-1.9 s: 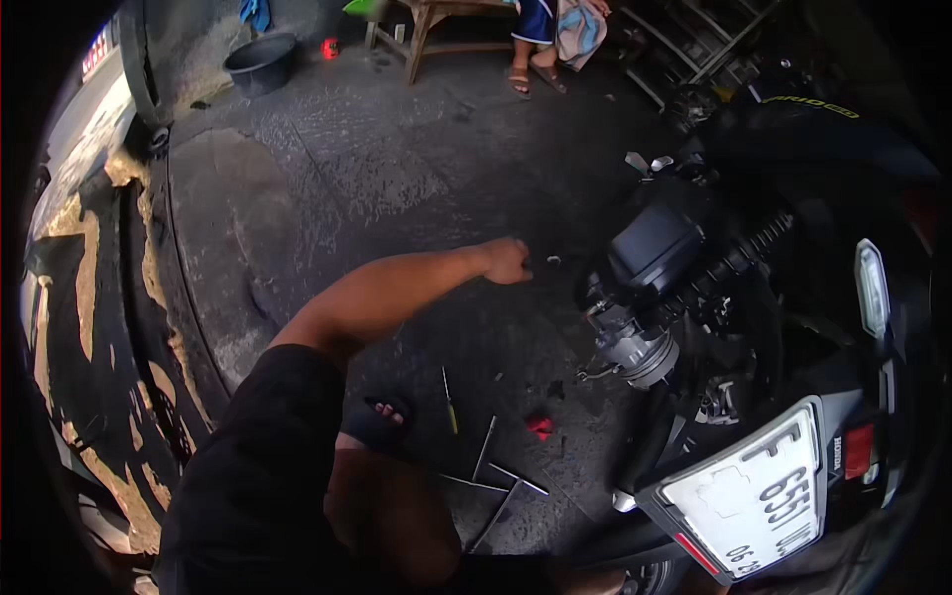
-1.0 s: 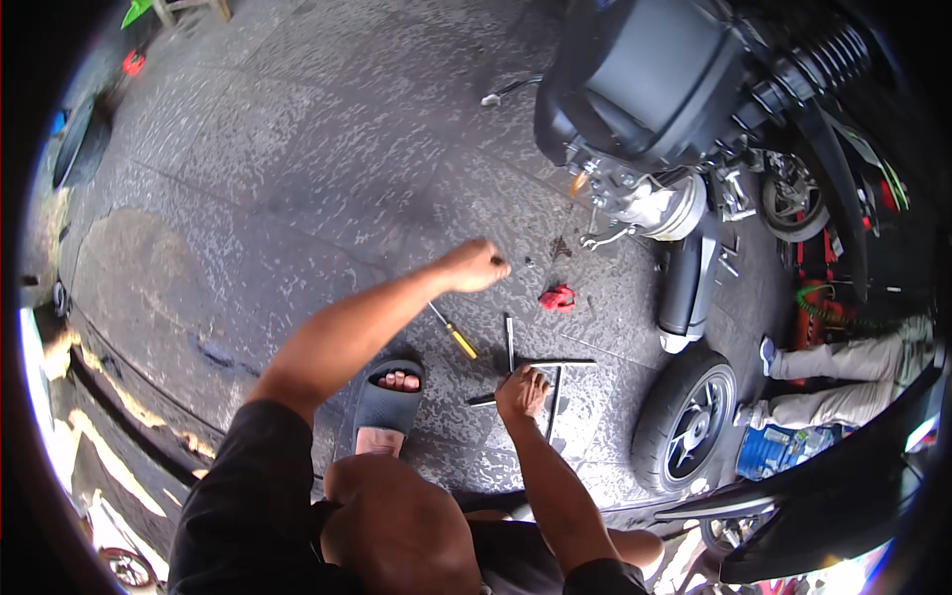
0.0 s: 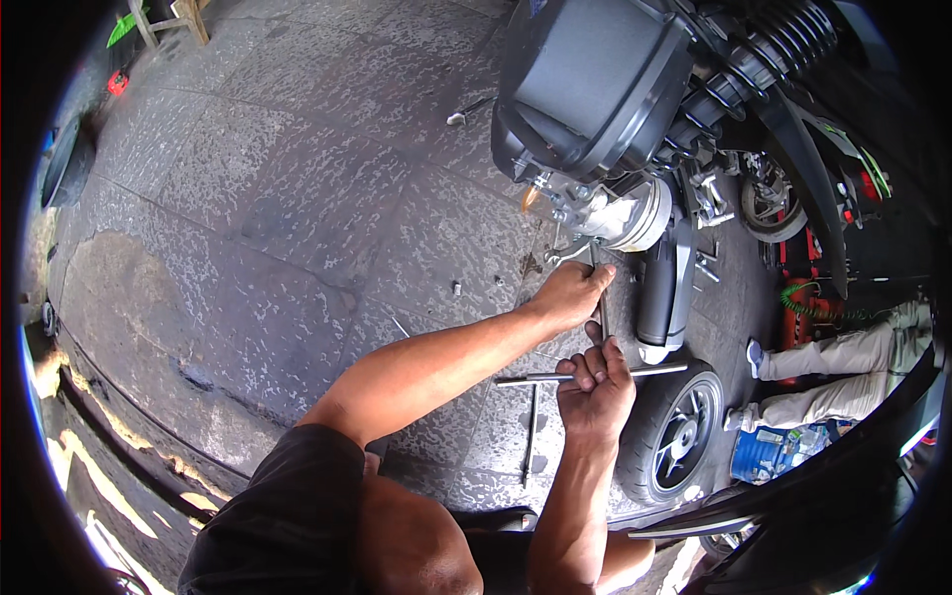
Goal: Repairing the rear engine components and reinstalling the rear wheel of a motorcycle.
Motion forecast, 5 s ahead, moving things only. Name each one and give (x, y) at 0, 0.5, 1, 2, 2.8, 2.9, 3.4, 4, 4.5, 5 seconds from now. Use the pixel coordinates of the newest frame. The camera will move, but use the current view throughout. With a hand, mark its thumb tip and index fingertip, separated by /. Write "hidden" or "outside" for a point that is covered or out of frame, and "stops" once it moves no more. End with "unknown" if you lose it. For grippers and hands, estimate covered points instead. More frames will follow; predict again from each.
steel T-handle socket wrench: (604, 327) (614, 317) (609, 322) (608, 318) (605, 325) (595, 326) (474, 436) stops
left hand: (614, 266)/(599, 302) (711, 374)/(674, 372) (629, 309)/(621, 341) (634, 306)/(627, 337) (626, 296)/(618, 326) (618, 311)/(606, 339) (493, 424)/(478, 423) (577, 231)/(586, 237) (569, 245)/(569, 251) (463, 335)/(446, 324)
right hand: (615, 339)/(592, 328) (603, 349)/(601, 344) (560, 394)/(597, 350) (617, 400)/(614, 381) (616, 412)/(607, 411) (658, 401)/(649, 399) (602, 241)/(591, 256) (526, 331)/(534, 335) (550, 261)/(560, 273) (520, 311)/(525, 312)

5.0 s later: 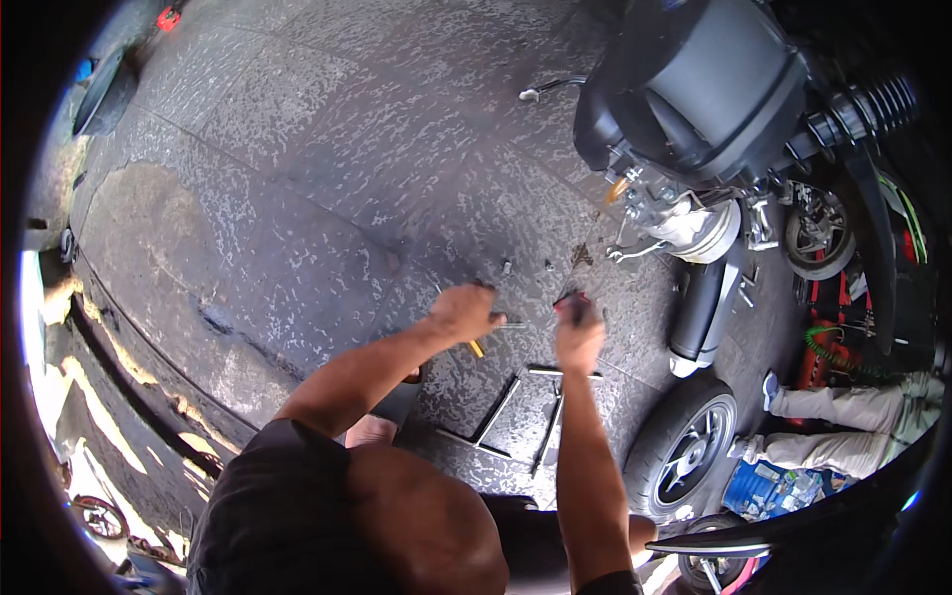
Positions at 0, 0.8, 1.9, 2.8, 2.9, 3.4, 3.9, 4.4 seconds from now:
yellow-handled screwdriver: (470, 341) (662, 331) (669, 317) (661, 289) (669, 291) (663, 284) (668, 290) (683, 309)
small coil spring: (512, 324) (507, 351) stops
left hand: (502, 316)/(485, 303) (634, 240)/(628, 237) (644, 232)/(644, 246) (639, 234)/(639, 249) (639, 233)/(638, 251) (629, 232)/(629, 246) (635, 227)/(628, 241) (637, 240)/(636, 256)
right hand: (564, 301)/(568, 303) (627, 297)/(613, 302) (638, 269)/(622, 264) (626, 258)/(612, 257) (627, 262)/(613, 260) (624, 260)/(611, 258) (626, 256)/(608, 253) (634, 265)/(619, 266)

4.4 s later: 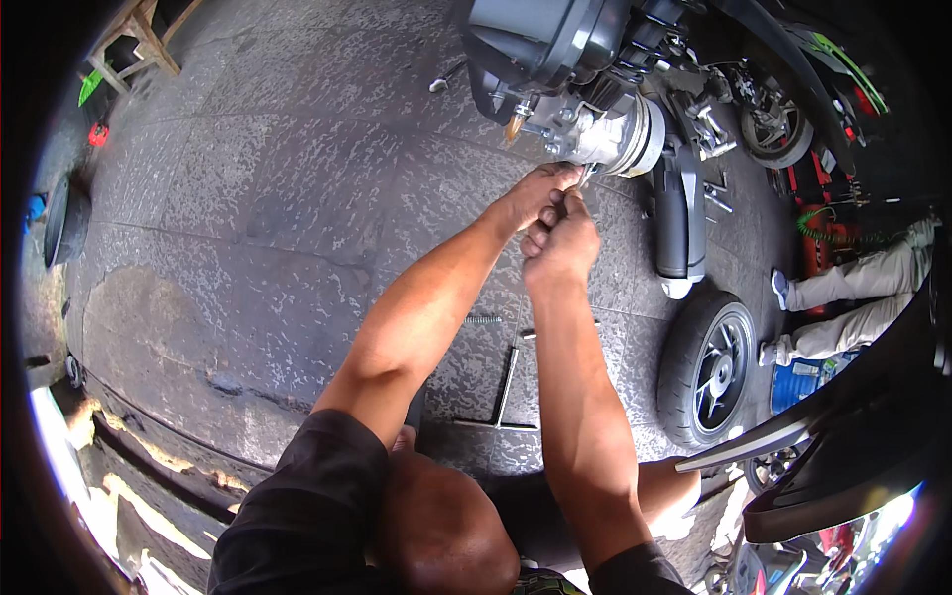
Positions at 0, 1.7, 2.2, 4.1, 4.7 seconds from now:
yellow-handled screwdriver: (574, 189) (603, 206) (610, 207) hidden (611, 205)
left hand: (571, 171)/(577, 187) (578, 177)/(569, 177) (583, 177)/(568, 179) (581, 177)/(562, 168) (566, 182)/(555, 166)
right hand: (569, 193)/(554, 198) (609, 204)/(588, 207) (618, 206)/(596, 212) unknown

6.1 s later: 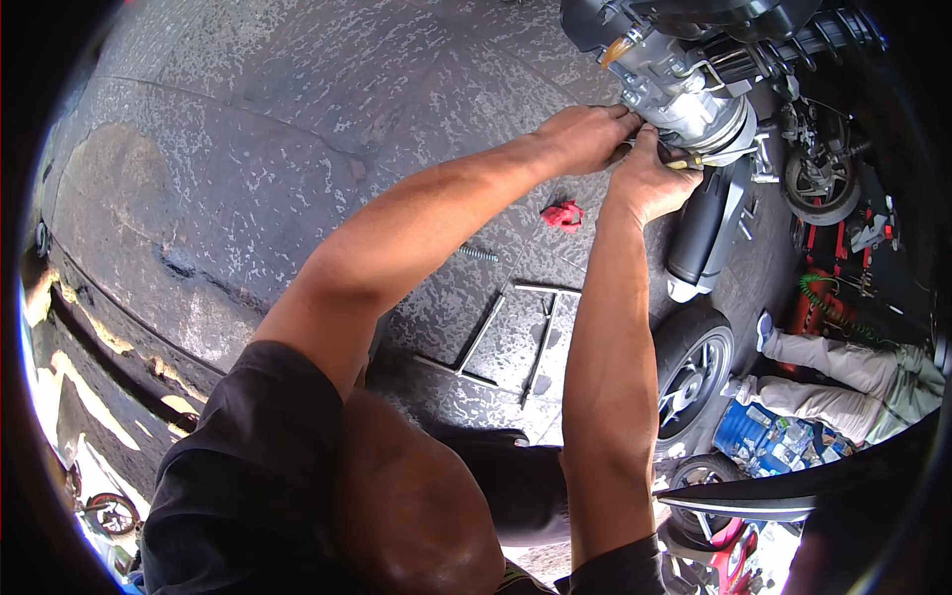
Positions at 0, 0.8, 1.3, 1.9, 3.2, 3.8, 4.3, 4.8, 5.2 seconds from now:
yellow-handled screwdriver: (680, 162) (685, 163) (679, 206) (508, 302) stops
metal brake arm lever: hidden (623, 144) (637, 141) (637, 140) (638, 141) (631, 142) (627, 136) (654, 135) (645, 129)
left hand: (620, 141)/(633, 121) (638, 125)/(640, 133) (646, 135)/(635, 144) (649, 135)/(633, 148) (658, 131)/(635, 146) (631, 122)/(638, 145) (616, 126)/(606, 130) (641, 163)/(652, 132) (613, 154)/(629, 124)
right hand: (647, 123)/(675, 154) (649, 126)/(676, 155) (662, 176)/(657, 194) (517, 277)/(533, 285) (656, 138)/(692, 149) (658, 130)/(699, 153) (646, 146)/(696, 155) (587, 330)/(599, 317) (525, 338)/(553, 323)

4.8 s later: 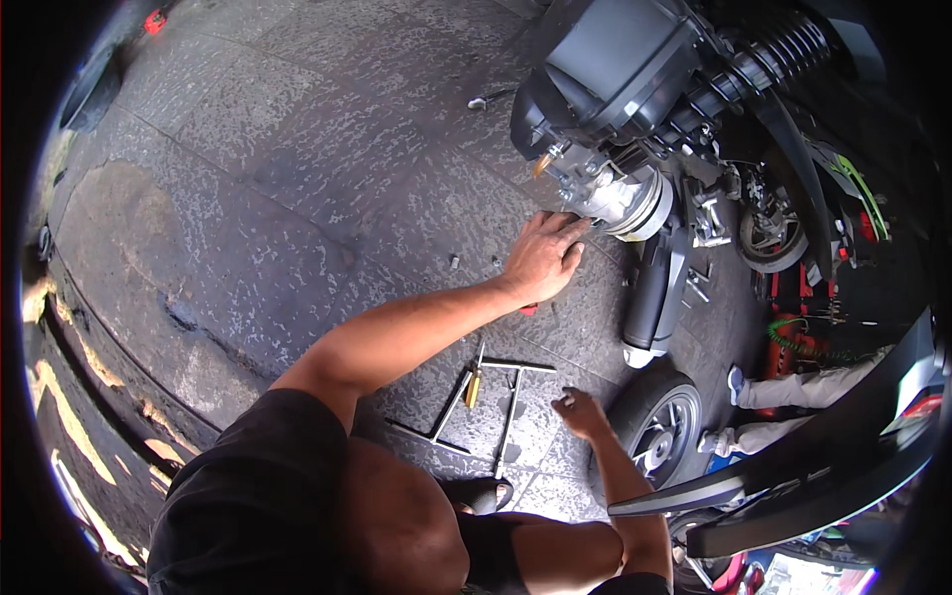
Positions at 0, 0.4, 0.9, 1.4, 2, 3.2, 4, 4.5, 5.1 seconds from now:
yellow-handled screwdriver: (476, 378) (476, 378) (476, 378) (473, 373) (585, 303) (540, 232) hidden hidden (574, 224)
left hand: (581, 248)/(589, 220) (558, 243)/(570, 216) (557, 216)/(556, 191) (558, 210)/(557, 191) (554, 197)/(549, 201) (559, 219)/(549, 215) (543, 222)/(548, 205) (592, 242)/(580, 218) (581, 235)/(569, 202)
right hand: (551, 401)/(563, 389) (496, 413)/(522, 399) (498, 409)/(505, 404) (450, 387)/(467, 378) (559, 311)/(545, 311) (545, 326)/(530, 342) (598, 267)/(591, 272) (633, 316)/(623, 319) (626, 324)/(619, 331)

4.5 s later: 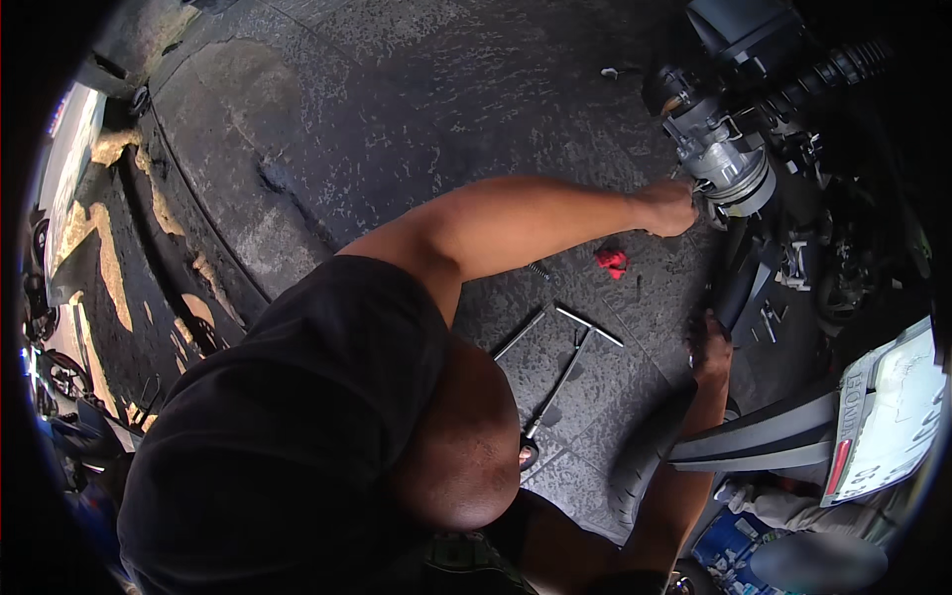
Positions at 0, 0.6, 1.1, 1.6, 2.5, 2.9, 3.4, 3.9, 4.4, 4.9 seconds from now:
long steel T-handle socket wrench: (562, 376) (562, 376) (562, 376) (573, 360) (711, 343) (713, 296) (715, 295) (711, 289) (715, 299) (691, 329)
yellow-handled screwdriver: hidden (675, 193) (650, 188) (621, 182) (623, 180) (619, 175) (616, 174) (616, 174) (619, 178) (565, 221)
left hand: (690, 212)/(682, 191) (680, 205)/(674, 175) (671, 217)/(672, 197) (658, 183)/(659, 178) (654, 182)/(655, 166) (654, 182)/(650, 157) (652, 183)/(647, 151) (652, 182)/(647, 153) (653, 184)/(650, 160) (581, 219)/(588, 203)
right hand: (708, 309)/(696, 311) (699, 316)/(690, 321) (597, 359)/(595, 360) (539, 380)/(540, 378) (652, 345)/(637, 335) (658, 303)/(633, 316) (661, 300)/(628, 313) (653, 296)/(622, 309) (661, 303)/(633, 312) (638, 329)/(608, 331)

